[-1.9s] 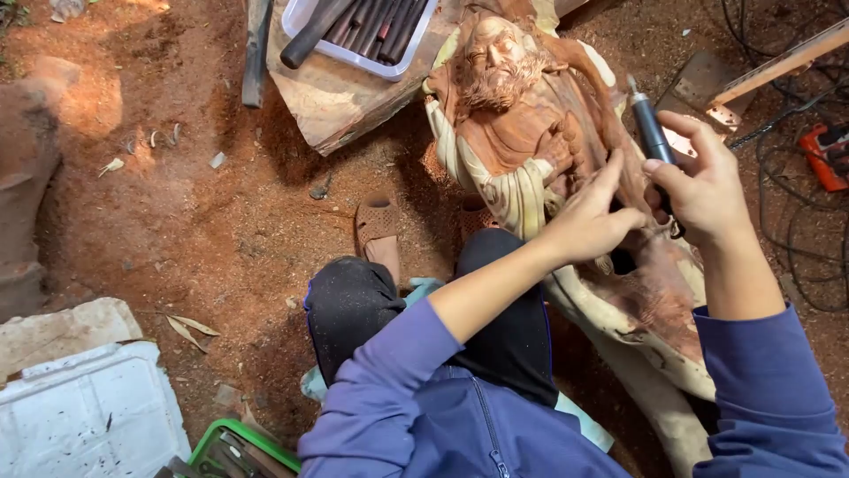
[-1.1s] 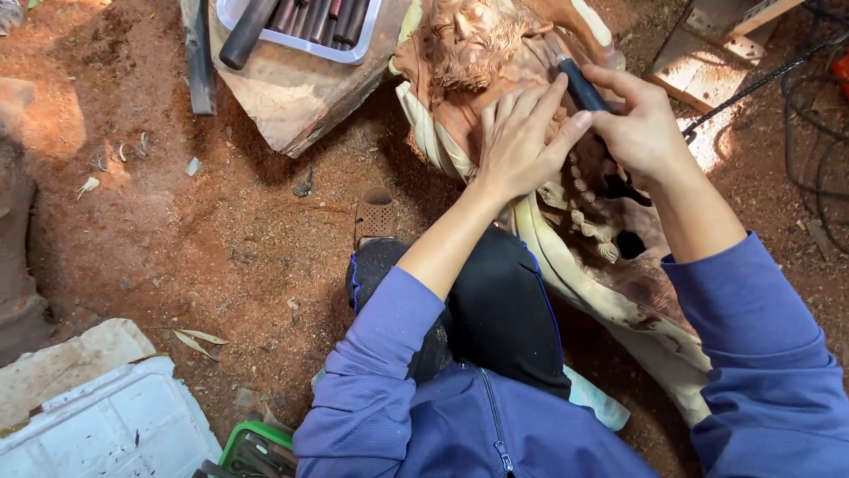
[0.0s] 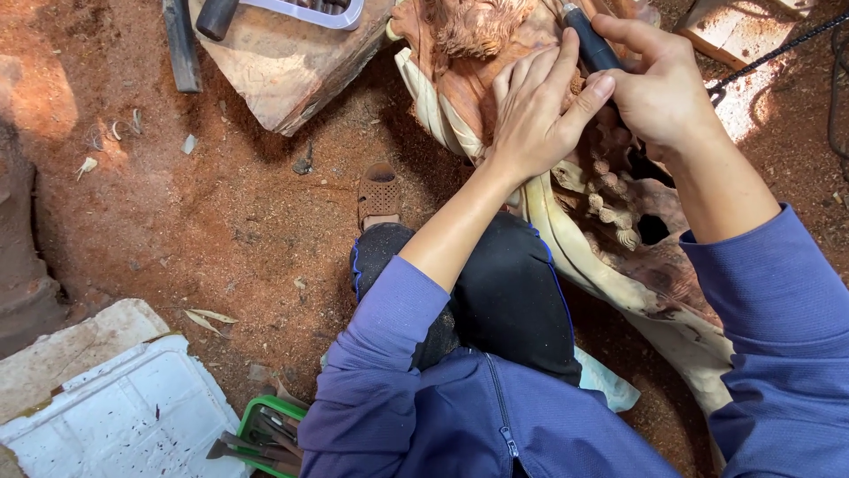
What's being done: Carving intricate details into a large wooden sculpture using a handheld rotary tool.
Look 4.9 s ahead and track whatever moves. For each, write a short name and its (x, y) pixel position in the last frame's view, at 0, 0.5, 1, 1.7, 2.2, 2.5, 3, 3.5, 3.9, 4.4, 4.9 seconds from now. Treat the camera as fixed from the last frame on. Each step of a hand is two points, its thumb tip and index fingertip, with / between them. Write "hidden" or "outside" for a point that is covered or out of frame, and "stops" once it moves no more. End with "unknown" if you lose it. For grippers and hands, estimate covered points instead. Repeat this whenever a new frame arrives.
black handheld rotary carving tool: (596, 48) (596, 46) (597, 47) (594, 51) (593, 51) (593, 50) (596, 55) (603, 57) (607, 56) (618, 52) (621, 50)
left hand: (603, 87)/(573, 30) (603, 87)/(573, 31) (604, 86)/(575, 31) (601, 87)/(570, 29) (600, 88)/(569, 32) (599, 88)/(569, 30) (599, 97)/(569, 37) (591, 102)/(567, 33) (582, 101)/(559, 38) (576, 114)/(559, 40) (565, 124)/(557, 40)
right hand: (598, 83)/(589, 20) (600, 84)/(589, 20) (602, 84)/(582, 23) (595, 86)/(573, 32) (597, 88)/(578, 29) (593, 87)/(573, 32) (603, 85)/(587, 27) (610, 84)/(590, 26) (603, 89)/(585, 27) (623, 91)/(592, 32) (632, 84)/(599, 34)

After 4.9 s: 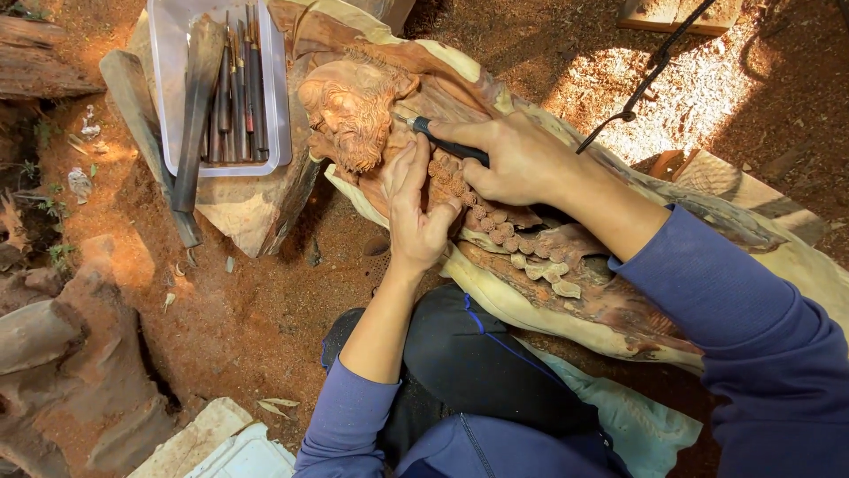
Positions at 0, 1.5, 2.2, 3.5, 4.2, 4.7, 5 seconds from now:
black handheld rotary carving tool: (452, 145) (450, 144) (448, 140) (452, 146) (449, 210) (442, 183) (433, 183)
left hand: (451, 205)/(420, 136) (447, 210)/(417, 135) (451, 208)/(418, 132) (453, 200)/(423, 137) (426, 195)/(451, 178) (414, 163)/(420, 175) (408, 165)/(413, 176)
right hand: (472, 170)/(430, 136) (470, 167)/(426, 129) (466, 157)/(428, 124) (466, 165)/(430, 123) (455, 246)/(423, 186) (435, 213)/(410, 168) (436, 213)/(414, 172)

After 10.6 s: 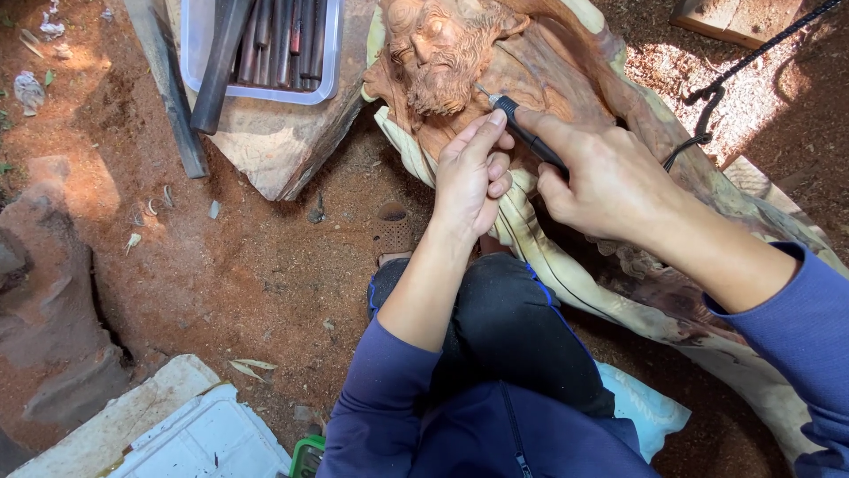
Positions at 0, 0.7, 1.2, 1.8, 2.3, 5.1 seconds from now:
black handheld rotary carving tool: (532, 134) (540, 138) (541, 187) (517, 168) (517, 171) hidden
left hand: (498, 114)/(508, 117) (508, 113)/(516, 115) (523, 140)/(533, 140) (502, 120)/(514, 122) (502, 122)/(514, 124) (418, 420)/(361, 378)
right hand: (550, 172)/(519, 119) (549, 176)/(522, 114) (536, 234)/(523, 154) (515, 199)/(506, 135) (511, 201)/(503, 138) unknown

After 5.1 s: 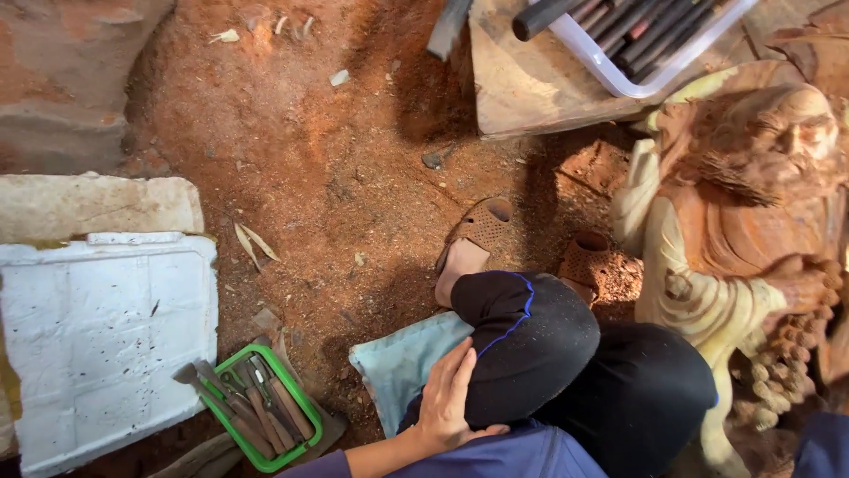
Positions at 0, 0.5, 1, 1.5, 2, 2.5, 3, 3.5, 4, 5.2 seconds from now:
left hand: (508, 426)/(473, 351) (459, 387)/(459, 354) (465, 400)/(440, 331) (540, 288)/(547, 251) (452, 278)/(454, 266) (549, 324)/(540, 262) (534, 311)/(515, 255) (553, 330)/(528, 262) (551, 331)/(527, 264) (585, 332)/(579, 290)

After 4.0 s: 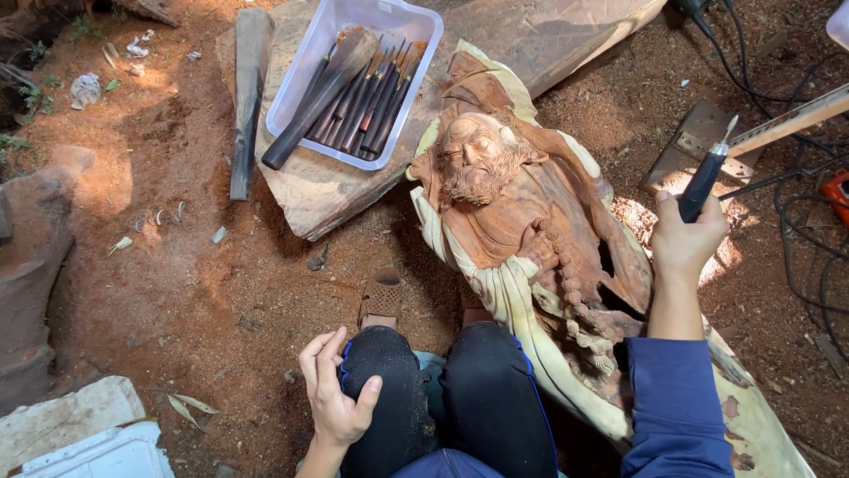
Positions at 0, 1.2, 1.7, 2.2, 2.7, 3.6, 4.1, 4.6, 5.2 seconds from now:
black handheld rotary carving tool: (702, 185) (717, 186) outside (804, 294) (780, 317) (770, 376) (657, 381) (596, 379) (586, 366)
left hand: (377, 380)/(340, 331) (399, 368)/(378, 334) (416, 379)/(409, 353) (345, 433)/(288, 382) (319, 440)/(265, 419) outside/(380, 466) (538, 441)/(549, 439) (574, 365)/(586, 373) (560, 352)/(572, 361)
right hand: (663, 190)/(675, 208) (677, 192)/(690, 214) (809, 255)/(833, 274) (764, 296)/(787, 322) (735, 315)/(755, 332) (726, 387)/(739, 390) (644, 408)/(666, 357) (595, 414)/(600, 361) (588, 393)/(590, 336)

